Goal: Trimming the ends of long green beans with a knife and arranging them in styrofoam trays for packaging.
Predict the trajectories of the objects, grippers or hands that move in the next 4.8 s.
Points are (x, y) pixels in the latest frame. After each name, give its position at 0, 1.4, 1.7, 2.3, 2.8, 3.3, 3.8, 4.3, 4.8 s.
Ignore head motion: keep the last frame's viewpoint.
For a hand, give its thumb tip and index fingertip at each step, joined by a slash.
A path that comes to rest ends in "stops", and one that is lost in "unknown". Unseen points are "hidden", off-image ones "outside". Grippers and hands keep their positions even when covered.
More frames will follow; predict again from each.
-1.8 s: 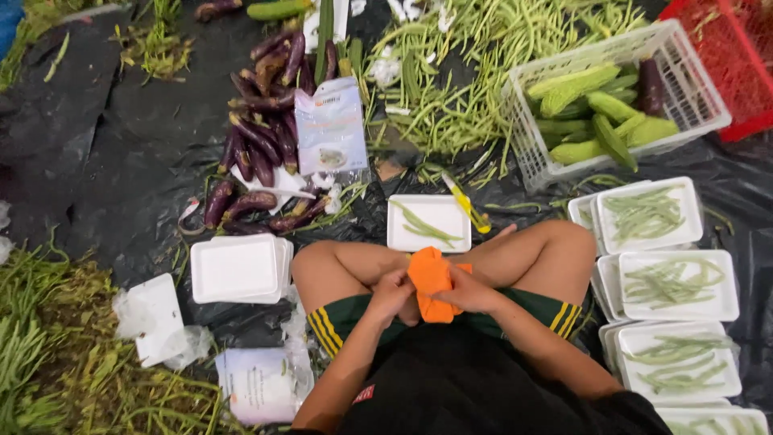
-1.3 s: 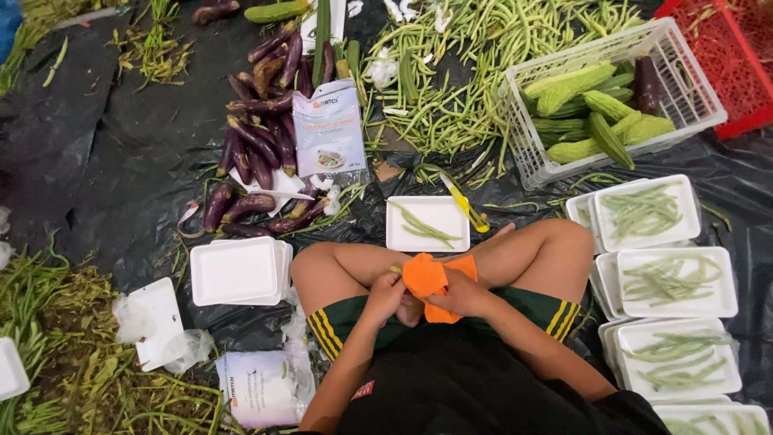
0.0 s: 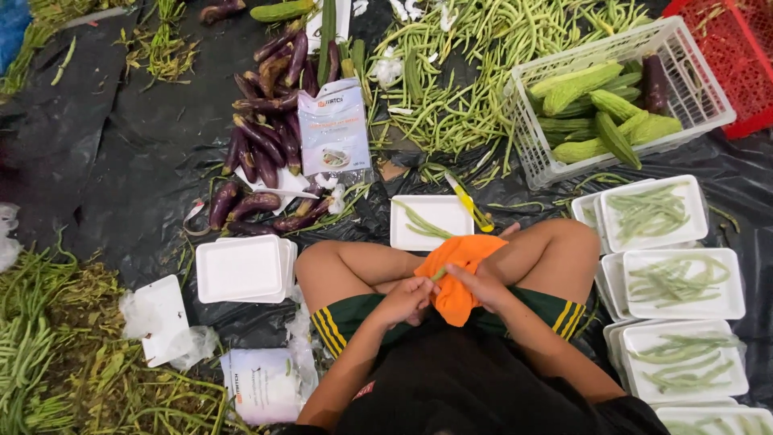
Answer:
orange cloth: (458, 272) (492, 246) (452, 273) (455, 278) (452, 281) (454, 287) (455, 272) (462, 270) (519, 240)
short green bean: (435, 278) (409, 276) (422, 283) (444, 281) (421, 273) (419, 275) (411, 274) (404, 273) (396, 271)
left hand: (429, 282)/(437, 295) (402, 284)/(411, 295) (424, 284)/(433, 281) (431, 279)/(431, 264) (406, 263)/(410, 261) (423, 274)/(428, 276) (422, 258)/(428, 263) (450, 277)/(444, 297) (396, 267)/(395, 268)
right hand: (448, 267)/(451, 259) (513, 228)/(502, 225) (439, 259)/(447, 264) (432, 291)/(431, 266) (432, 299)/(431, 276) (431, 300)/(431, 273) (474, 253)/(456, 257) (456, 255)/(452, 262) (524, 235)/(532, 211)

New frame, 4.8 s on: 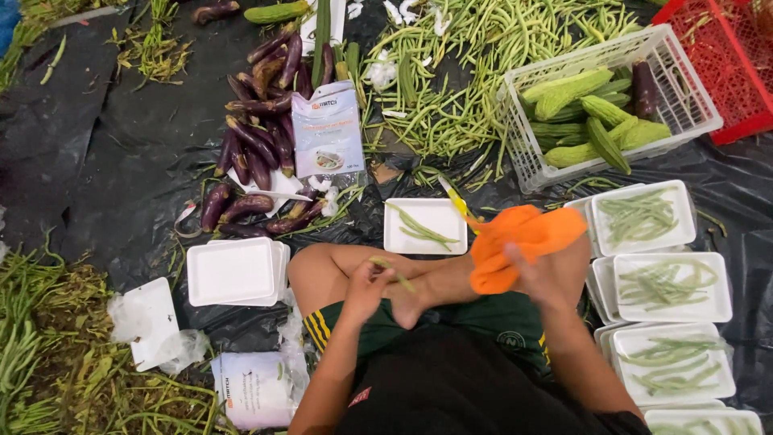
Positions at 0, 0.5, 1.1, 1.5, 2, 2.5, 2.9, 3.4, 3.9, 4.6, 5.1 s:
orange cloth: (517, 244) (446, 299) (445, 296) (483, 257) (428, 289) (422, 294) (424, 295) (430, 303) (442, 299) (431, 290) (439, 276)
short green bean: (394, 274) (413, 285) (399, 273) (385, 267) (398, 270) (402, 270) (391, 267) (390, 265) (346, 257) hidden hidden
left hand: (394, 270)/(393, 271) (428, 287)/(424, 280) (396, 269)/(395, 264) (386, 268)/(384, 255) (407, 285)/(409, 267) (401, 287)/(412, 284) (380, 264)/(385, 261) (408, 279)/(418, 280) (349, 255)/(362, 256) (433, 288)/(430, 298) (429, 284)/(429, 300)
right hand: (522, 239)/(529, 215) (419, 298)/(415, 290) (430, 285)/(429, 268) (481, 257)/(473, 252) (460, 300)/(416, 271) (426, 296)/(417, 265) (429, 297)/(422, 280) (431, 292)/(437, 301) (447, 294)/(447, 298) (441, 278)/(433, 272) (458, 259)/(445, 256)

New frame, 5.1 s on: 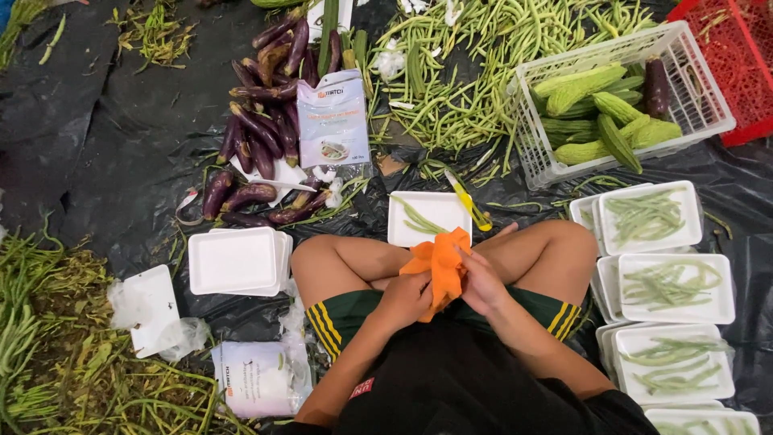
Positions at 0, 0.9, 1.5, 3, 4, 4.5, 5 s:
orange cloth: (440, 268) (444, 272) (440, 275) (468, 289) (494, 265) (494, 220) (497, 218)
short green bean: hidden hidden hidden (410, 268) (411, 256) (436, 192) (439, 196)
left hand: (431, 276)/(430, 293) (430, 279)/(423, 303) (435, 277)/(424, 301) (408, 256)/(411, 261) (418, 239)/(423, 240) (436, 194)/(440, 189) (435, 201)/(439, 189)
right hand: (460, 252)/(447, 248) (458, 253)/(450, 249) (450, 252)/(447, 262) (429, 301)/(427, 289) (487, 257)/(491, 242) (500, 211)/(495, 203) (501, 211)/(496, 201)

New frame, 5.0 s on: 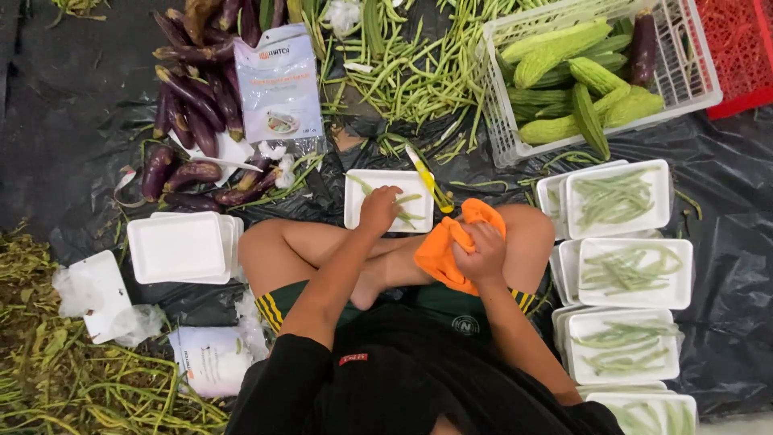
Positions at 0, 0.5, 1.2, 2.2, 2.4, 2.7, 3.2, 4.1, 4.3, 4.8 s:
orange cloth: (457, 248) (443, 258) (447, 256) (447, 258) (448, 259) (445, 262) (443, 266) (426, 289) (419, 294) (415, 298)
short green bean: (401, 201) (389, 214) stops
long curved green bean: hidden hidden hidden hidden (367, 147) (343, 198) (320, 244) (371, 300) (392, 293) (391, 295)
left hand: (397, 207)/(400, 194) (386, 169)/(378, 166) (384, 144)/(383, 136) (381, 130)/(379, 129) (363, 149)/(363, 150) (314, 205)/(315, 204) (269, 215)/(282, 211) (355, 261)/(354, 265) (366, 265)/(363, 267) (365, 272)/(362, 270)
right hand: (461, 239)/(455, 229) (448, 251)/(442, 241) (452, 248)/(446, 237) (451, 248)/(447, 239) (449, 250)/(448, 240) (449, 252)/(446, 243) (444, 257)/(445, 245) (402, 282)/(391, 260) (375, 302)/(382, 289) (362, 298)/(368, 291)

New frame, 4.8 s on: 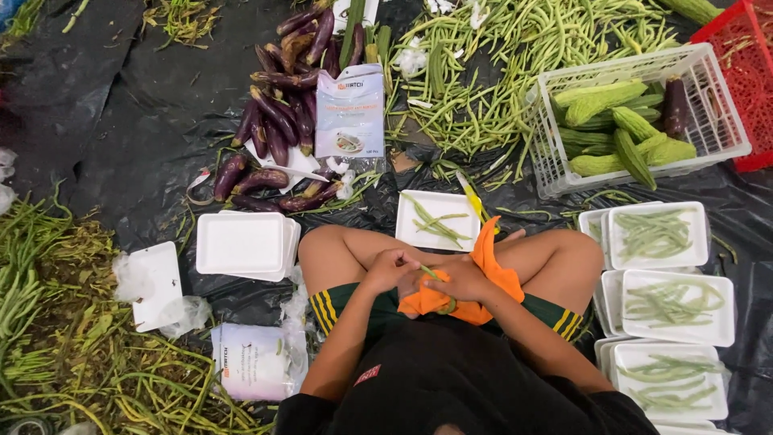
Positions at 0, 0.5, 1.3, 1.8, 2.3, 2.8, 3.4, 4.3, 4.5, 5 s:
long curved green bean: (444, 288) (443, 288) (444, 289) (448, 288) (447, 288) (440, 285) (426, 269) (415, 257) stops
left hand: (418, 267)/(414, 266) (407, 275)/(407, 278) (395, 269)/(394, 270) (373, 248)/(375, 255) (344, 183)/(284, 177) (428, 279)/(429, 268) (401, 249)/(401, 250) (397, 247)/(398, 236) (413, 261)/(409, 257) (408, 253)/(411, 252)
right hand: (423, 280)/(424, 279) (428, 286)/(432, 283) (426, 283)/(426, 283) (434, 278)/(432, 280) (436, 280)/(433, 278) (429, 282)/(433, 288) (427, 286)/(447, 290) (429, 282)/(437, 287) (426, 282)/(428, 281) (445, 248)/(434, 255)

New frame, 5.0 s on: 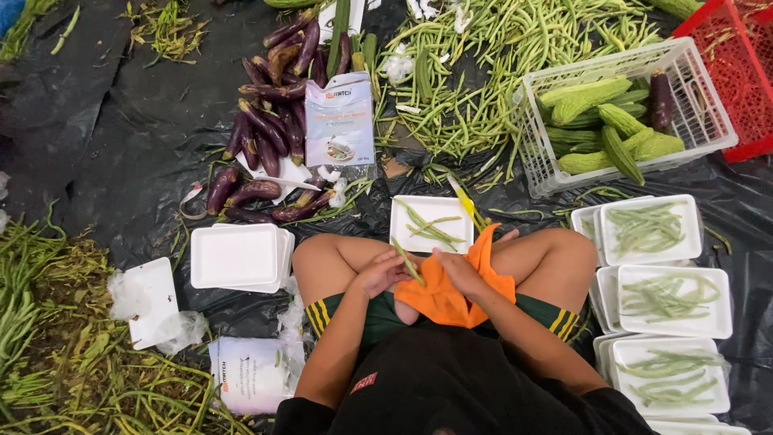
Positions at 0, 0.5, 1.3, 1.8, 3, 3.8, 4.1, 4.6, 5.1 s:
orange cloth: (457, 288) (454, 274) (457, 283) (441, 276) (510, 285) (552, 258) (552, 259) (548, 252) (457, 275)
long curved green bean: (408, 262) (391, 254) (411, 266) hidden (403, 264) (404, 265) (405, 265) (408, 263) (448, 245)
left hand: (403, 258)/(406, 256) (385, 249)/(396, 249) (413, 261)/(411, 268) (404, 253)/(407, 260) (404, 255)/(414, 261) (405, 253)/(414, 259) (406, 255)/(416, 260) (406, 257)/(418, 255) (442, 266)/(448, 254)
right hand: (439, 251)/(429, 258) (459, 232)/(453, 235) (436, 265)/(423, 255) (445, 259)/(454, 244) (553, 282)/(530, 283) (528, 276)/(522, 258) (507, 290)/(523, 263) (532, 265)/(533, 238) (483, 270)/(481, 280)

